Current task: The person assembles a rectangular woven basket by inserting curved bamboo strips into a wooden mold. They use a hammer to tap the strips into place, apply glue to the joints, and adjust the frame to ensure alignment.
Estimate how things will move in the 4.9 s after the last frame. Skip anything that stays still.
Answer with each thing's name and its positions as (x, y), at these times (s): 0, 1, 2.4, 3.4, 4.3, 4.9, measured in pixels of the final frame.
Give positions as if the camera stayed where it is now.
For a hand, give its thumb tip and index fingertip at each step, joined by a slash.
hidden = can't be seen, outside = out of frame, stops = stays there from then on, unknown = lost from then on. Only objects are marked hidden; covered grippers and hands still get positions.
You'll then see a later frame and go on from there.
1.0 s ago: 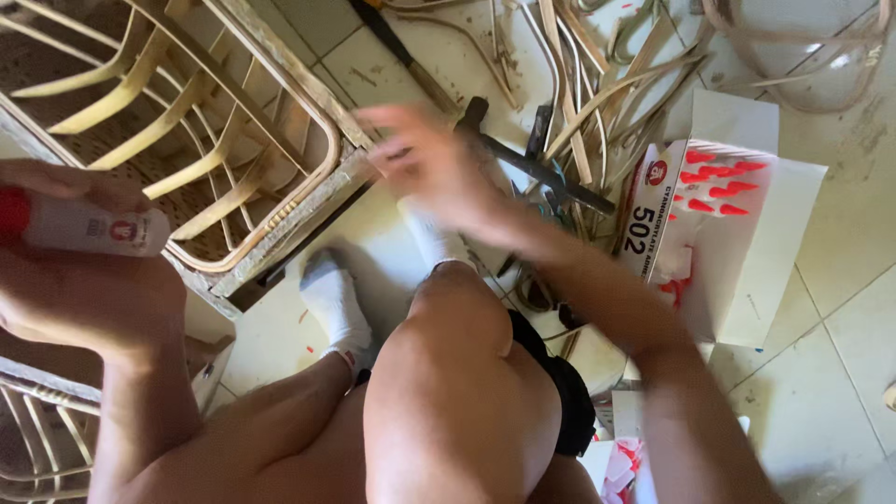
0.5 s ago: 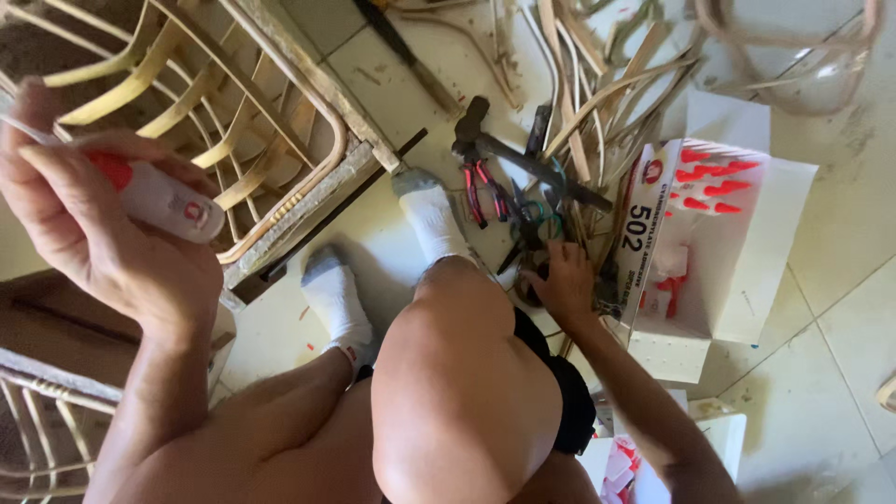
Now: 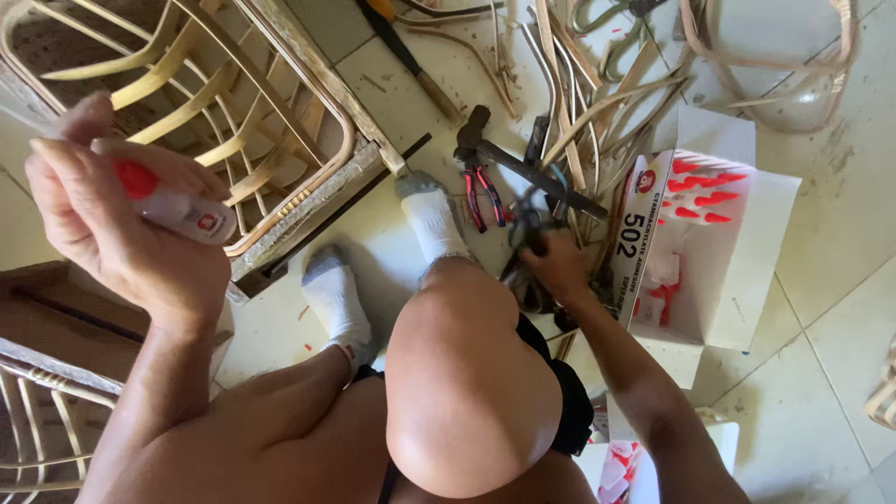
small glue bottle with red nozzle: (175, 204) (163, 224) (38, 267) outside outside (343, 144)
scissors with teal-green handles: (531, 228) (594, 189) (74, 212) hidden hidden hidden
left hand: (59, 165)/(124, 132) (112, 176)/(67, 111) (2, 252)/outside outside outside (244, 283)/(192, 269)
right hand: (525, 249)/(543, 239) (573, 215)/(584, 199) (79, 273)/(37, 203) (527, 209)/(528, 194) (43, 257)/outside (359, 161)/(335, 123)

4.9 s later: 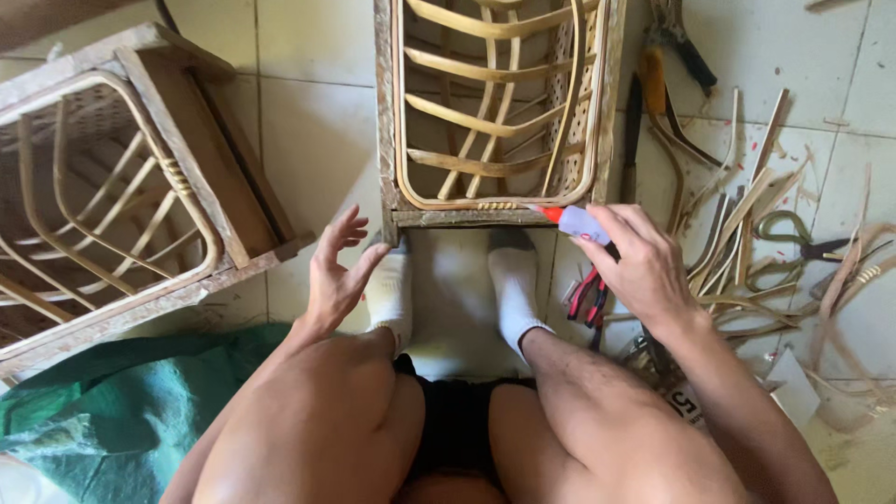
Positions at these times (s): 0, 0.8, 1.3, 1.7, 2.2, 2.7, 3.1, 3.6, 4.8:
small glue bottle with red nozzle: (581, 224) (574, 214) (598, 212) (623, 211) (594, 225) (596, 223) (598, 183) (607, 175) (607, 94)
left hand: (386, 246)/(353, 202) (410, 247)/(384, 200) (410, 247)/(385, 202) (410, 247)/(386, 202) (412, 247)/(388, 197) (410, 243)/(389, 195) (415, 248)/(389, 196) (412, 249)/(389, 198) (408, 253)/(390, 230)
right hand: (579, 242)/(593, 208) (586, 233)/(590, 201) (609, 232)/(613, 198) (627, 231)/(638, 198) (600, 230)/(591, 236) (605, 225)/(596, 241) (605, 181)/(594, 197) (615, 173)/(600, 187) (613, 91)/(606, 115)

